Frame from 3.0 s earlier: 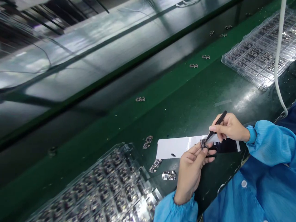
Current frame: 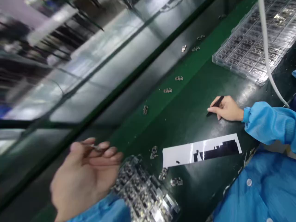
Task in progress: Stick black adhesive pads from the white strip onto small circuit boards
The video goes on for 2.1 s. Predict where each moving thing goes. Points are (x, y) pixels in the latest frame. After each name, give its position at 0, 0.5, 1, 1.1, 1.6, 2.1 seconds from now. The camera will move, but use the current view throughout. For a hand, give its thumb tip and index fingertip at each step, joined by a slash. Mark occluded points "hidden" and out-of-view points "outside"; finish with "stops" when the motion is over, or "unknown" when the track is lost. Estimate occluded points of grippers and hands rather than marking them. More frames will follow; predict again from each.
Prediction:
black tweezers: (215, 105) (219, 132) (219, 133) (219, 133) (219, 132) (222, 122)
small circuit board: (94, 147) (220, 167) (218, 160) (218, 159) (217, 161) (192, 165)
left hand: (97, 138)/(108, 145) (216, 170)/(221, 158) (213, 161)/(216, 151) (213, 161)/(216, 150) (213, 161)/(216, 149) (206, 159)/(206, 152)
right hand: (207, 110)/(212, 109) (211, 142)/(216, 137) (213, 140)/(216, 139) (213, 140)/(216, 139) (210, 141)/(217, 137) (213, 125)/(218, 124)

